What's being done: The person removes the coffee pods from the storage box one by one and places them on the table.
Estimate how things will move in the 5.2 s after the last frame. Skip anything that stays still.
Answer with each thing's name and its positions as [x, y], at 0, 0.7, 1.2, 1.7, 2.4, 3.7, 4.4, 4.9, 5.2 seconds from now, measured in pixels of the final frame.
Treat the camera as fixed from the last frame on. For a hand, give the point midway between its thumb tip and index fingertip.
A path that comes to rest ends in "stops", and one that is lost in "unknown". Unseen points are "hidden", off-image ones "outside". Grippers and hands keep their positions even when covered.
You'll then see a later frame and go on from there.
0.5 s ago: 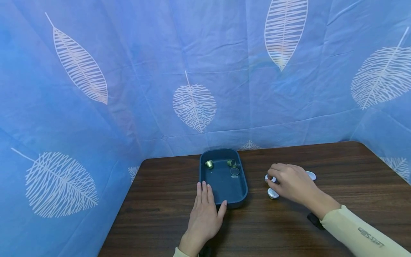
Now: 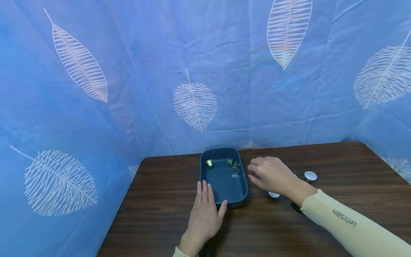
right hand: [254, 176] [237, 173] [231, 167] [225, 163] [222, 165] [212, 165] stops

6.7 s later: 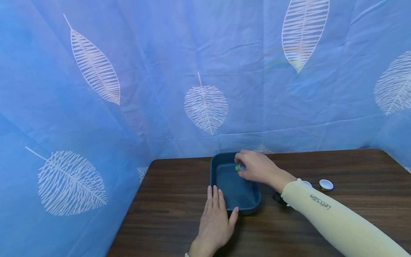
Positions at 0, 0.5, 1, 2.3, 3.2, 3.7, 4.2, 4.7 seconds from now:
gold coffee pod with silver lid: [238, 168] [247, 172] [259, 169] [283, 184] [292, 186] [294, 188] [301, 188] [310, 193]
right hand: [241, 169] [250, 173] [259, 170] [283, 184] [293, 189] [295, 191] [302, 191] [313, 197]

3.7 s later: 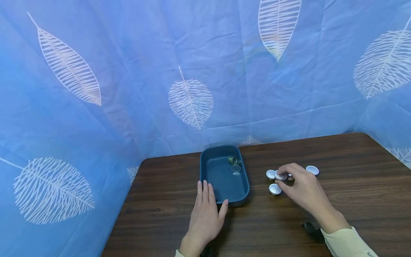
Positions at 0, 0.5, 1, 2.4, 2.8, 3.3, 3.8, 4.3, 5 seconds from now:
gold coffee pod with silver lid: [281, 176] [287, 176] [296, 181] [299, 188] stops
right hand: [282, 179] [288, 179] [299, 184] [302, 191] [302, 191] [299, 188] [275, 177] [242, 186] [241, 193]

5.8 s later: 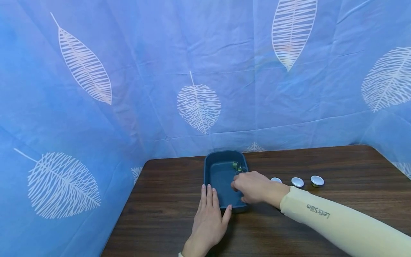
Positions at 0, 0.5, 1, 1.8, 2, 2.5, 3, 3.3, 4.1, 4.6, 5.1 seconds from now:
right hand: [243, 197] [243, 197] [242, 197] [241, 192] [239, 181] [236, 175] stops

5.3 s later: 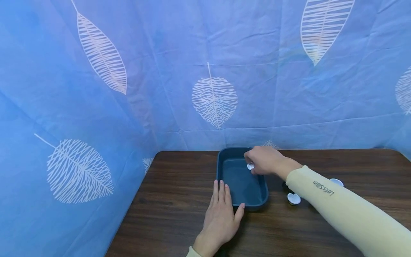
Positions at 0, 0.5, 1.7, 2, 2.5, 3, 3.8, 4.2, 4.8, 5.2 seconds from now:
gold coffee pod with silver lid: [251, 166] [271, 162] [302, 167] [307, 169] [311, 173] [315, 172] [337, 177] [350, 187] [355, 196] [352, 198]
right hand: [255, 169] [273, 164] [305, 170] [310, 173] [315, 176] [317, 176] [339, 180] [350, 191] [357, 200] [354, 203]

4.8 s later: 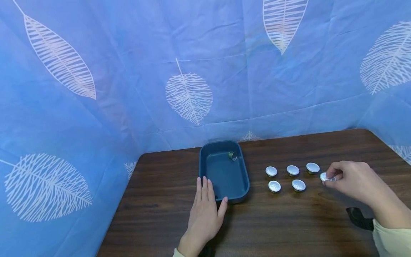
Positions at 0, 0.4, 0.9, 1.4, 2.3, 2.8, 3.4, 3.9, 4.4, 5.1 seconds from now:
gold coffee pod with silver lid: [327, 178] [324, 181] [320, 185] [320, 185] [319, 185] [317, 185] [317, 185] hidden hidden hidden
right hand: [330, 182] [328, 185] [324, 188] [324, 188] [322, 185] [319, 182] [308, 181] [287, 189] [270, 182] [244, 165]

